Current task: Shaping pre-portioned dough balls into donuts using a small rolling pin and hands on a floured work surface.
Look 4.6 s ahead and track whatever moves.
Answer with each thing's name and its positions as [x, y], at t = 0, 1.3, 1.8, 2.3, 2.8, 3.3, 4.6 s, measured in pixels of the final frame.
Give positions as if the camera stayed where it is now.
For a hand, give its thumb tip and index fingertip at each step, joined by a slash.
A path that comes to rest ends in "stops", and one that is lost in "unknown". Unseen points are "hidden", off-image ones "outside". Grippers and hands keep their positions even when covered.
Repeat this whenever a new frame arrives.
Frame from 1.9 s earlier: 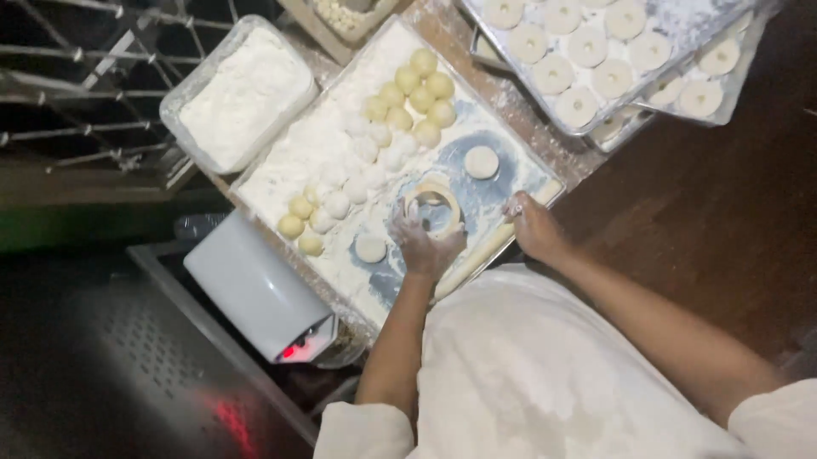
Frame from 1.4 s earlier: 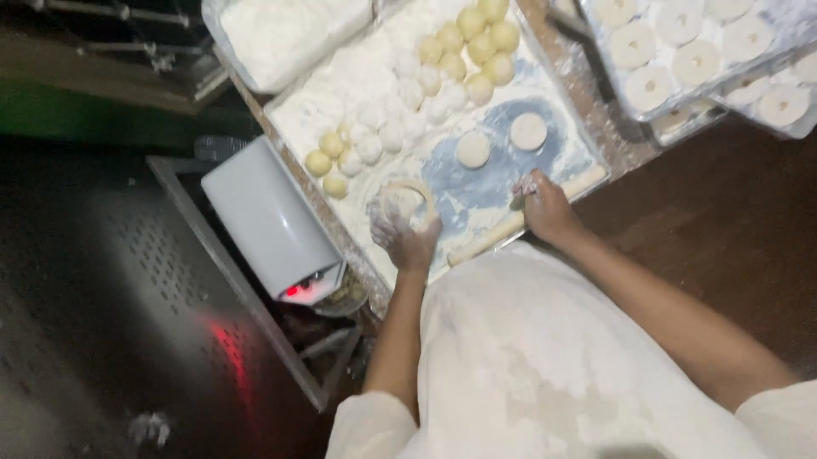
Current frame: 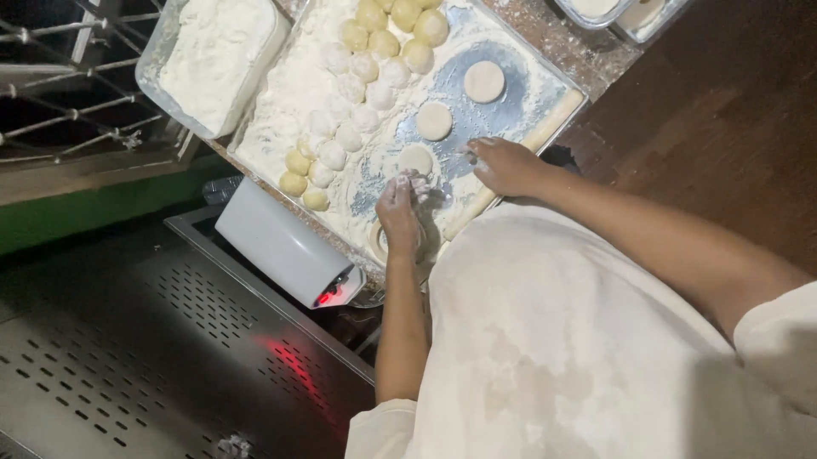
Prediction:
flat dough round: [484, 82] [484, 82] [484, 82] [484, 82] [484, 82] [484, 82] [505, 80]
small floury hole cutter: [403, 182] [408, 160] [435, 115] [440, 107] [490, 68] [502, 61] hidden
left hand: [412, 179]/[415, 177] [413, 166]/[418, 163] [433, 119]/[443, 125] [439, 104]/[448, 108] [490, 70]/[498, 73] [502, 60]/[499, 78] [453, 114]/[442, 120]
right hand: [475, 168]/[466, 152] [495, 126]/[499, 123] [498, 126]/[509, 127] [500, 123]/[511, 126] [504, 120]/[517, 124] [504, 120]/[515, 121] [518, 66]/[491, 63]

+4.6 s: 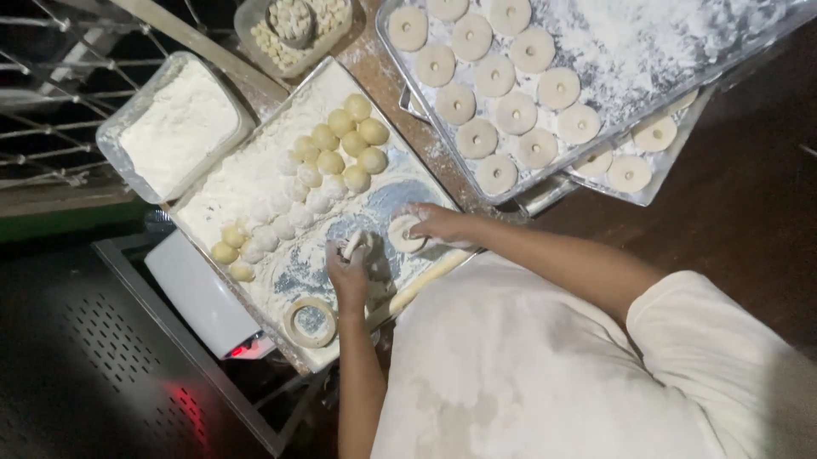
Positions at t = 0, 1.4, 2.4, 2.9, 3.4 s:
flat dough round: [407, 233] [385, 225] hidden hidden hidden
flat dough round: [357, 245] hidden [366, 270] [369, 266] [377, 256]
left hand: [358, 252]/[347, 257] [379, 236]/[368, 232] [347, 264]/[345, 267] [352, 258]/[352, 264] [360, 245]/[362, 250]
right hand: [404, 241]/[393, 224] [380, 179]/[354, 206] unknown

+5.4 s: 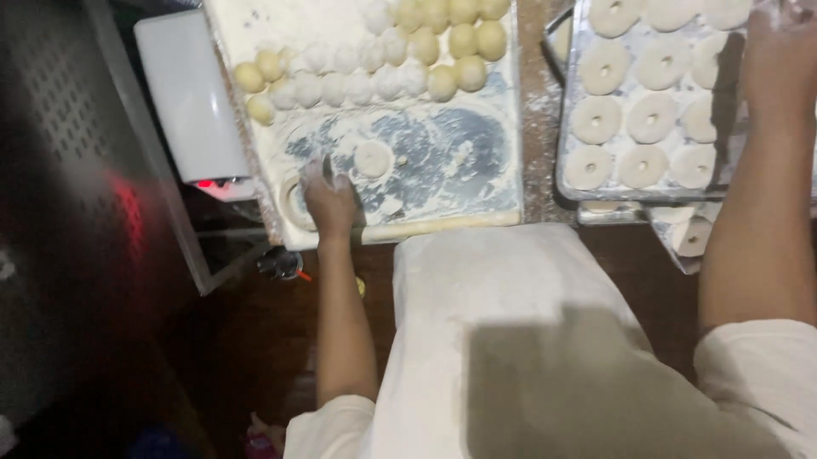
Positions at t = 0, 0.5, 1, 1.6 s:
flat dough round: [373, 158] [384, 165] [351, 165] [352, 170]
left hand: [339, 177]/[326, 154] [385, 175]/[371, 166] [334, 173]/[337, 161] [323, 167]/[338, 154]
right hand: [764, 6]/outside [463, 181]/[451, 165] [416, 175]/[407, 159] [400, 98]/[399, 96]

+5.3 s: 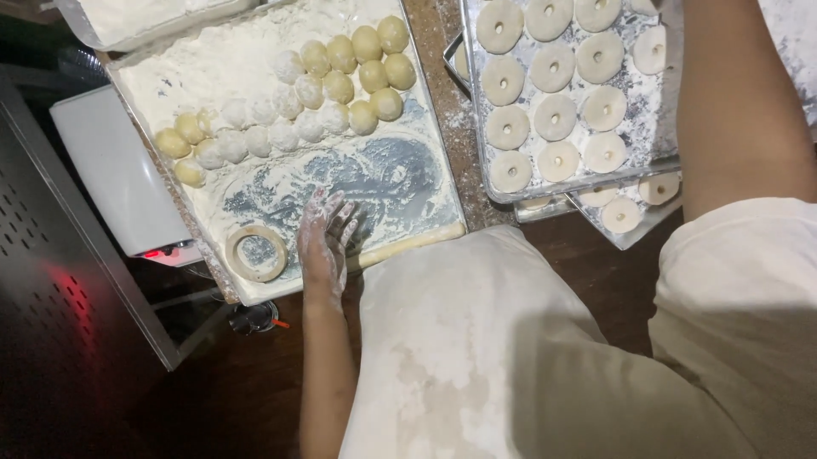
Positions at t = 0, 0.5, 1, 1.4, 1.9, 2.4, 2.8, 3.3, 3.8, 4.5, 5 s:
round dough ball: [288, 66] [288, 66] [288, 66] [288, 66] [282, 71] [275, 78] [216, 73] [192, 73] [200, 78] [222, 76] [221, 128]
round dough ball: [393, 34] [393, 34] [393, 34] [393, 34] [393, 34] [320, 68] [274, 32] [193, 55] [225, 72] [254, 72] [303, 119]
left hand: [323, 213]/[326, 192] [311, 219]/[311, 197] [310, 218]/[333, 202] [313, 221]/[312, 199] [281, 94]/[256, 65] [271, 87]/[254, 66] [205, 73]/[197, 57] [156, 78]/[147, 50] [169, 83]/[155, 56] [180, 90]/[165, 50] [171, 129]/[168, 109]

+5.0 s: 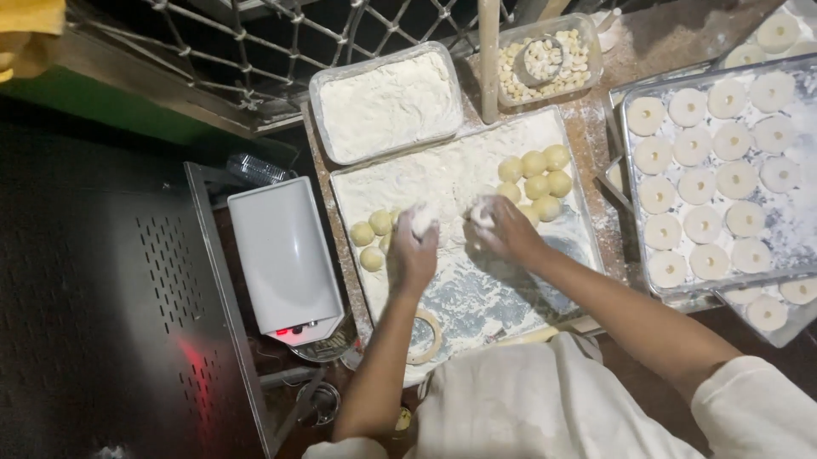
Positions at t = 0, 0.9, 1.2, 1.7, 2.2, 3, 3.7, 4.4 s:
round dough ball: [423, 222] [461, 291] [461, 291] [461, 291] [461, 291] [461, 291] [468, 291] [476, 292]
round dough ball: [484, 215] [518, 287] [518, 287] [518, 287] [518, 287] [518, 287] [518, 287] [529, 285]
round dough ball: [511, 170] [521, 172] [507, 157] [492, 175] [451, 191] [426, 221] [430, 302] [430, 308]
left hand: [443, 224]/[424, 208] [531, 179]/[520, 165] [524, 163]/[519, 149] [508, 179]/[498, 158] [475, 196]/[455, 184] [427, 207]/[428, 203] [441, 315]/[422, 288] [488, 316]/[494, 288]
right hand: [478, 229]/[486, 218] [548, 252]/[567, 229] [552, 247]/[572, 225] [546, 251]/[565, 227] [552, 253]/[570, 226] [525, 325]/[528, 291] [479, 309]/[462, 302] [543, 297]/[528, 283]

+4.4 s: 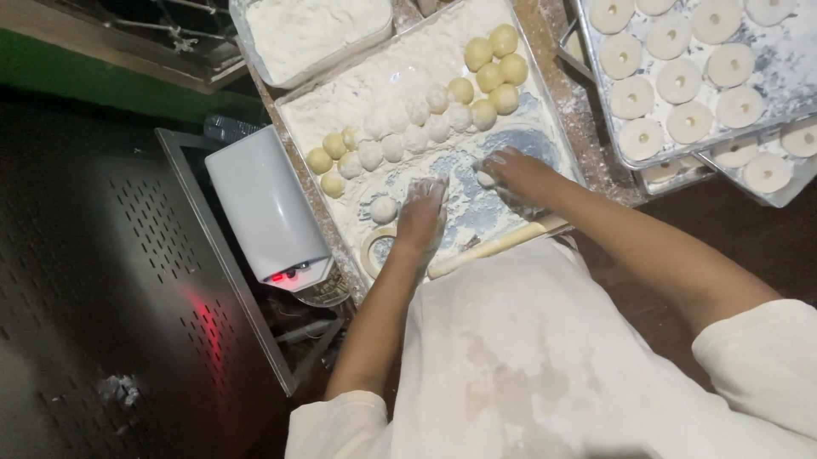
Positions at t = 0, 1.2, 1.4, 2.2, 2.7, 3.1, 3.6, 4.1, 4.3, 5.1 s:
small wooden rolling pin: [497, 245] [497, 245] [497, 245] [497, 245] [503, 244] [489, 234] [460, 188] [461, 178] [460, 176] [456, 154]
round dough ball: [431, 189] [454, 186] stops
round dough ball: [488, 175] [506, 166] stops
round dough ball: [383, 209] [385, 206] [405, 204] [406, 208] [411, 205] [407, 203] hidden hidden hidden hidden
left hand: [444, 209]/[446, 180] [397, 223]/[374, 198] [411, 220]/[401, 193] [411, 244]/[390, 212] [415, 221]/[411, 188] [432, 240]/[413, 217] [409, 196]/[402, 199] [412, 187]/[397, 177] [426, 184]/[392, 157] [433, 156]/[380, 126]
right hand: [501, 184]/[484, 171] [514, 181]/[507, 162] [516, 180]/[503, 159] [503, 192]/[505, 148] [548, 243]/[544, 217] [535, 226]/[532, 200] [497, 150]/[515, 154] [498, 145]/[509, 128] [480, 141]/[508, 107] [472, 101]/[497, 66]

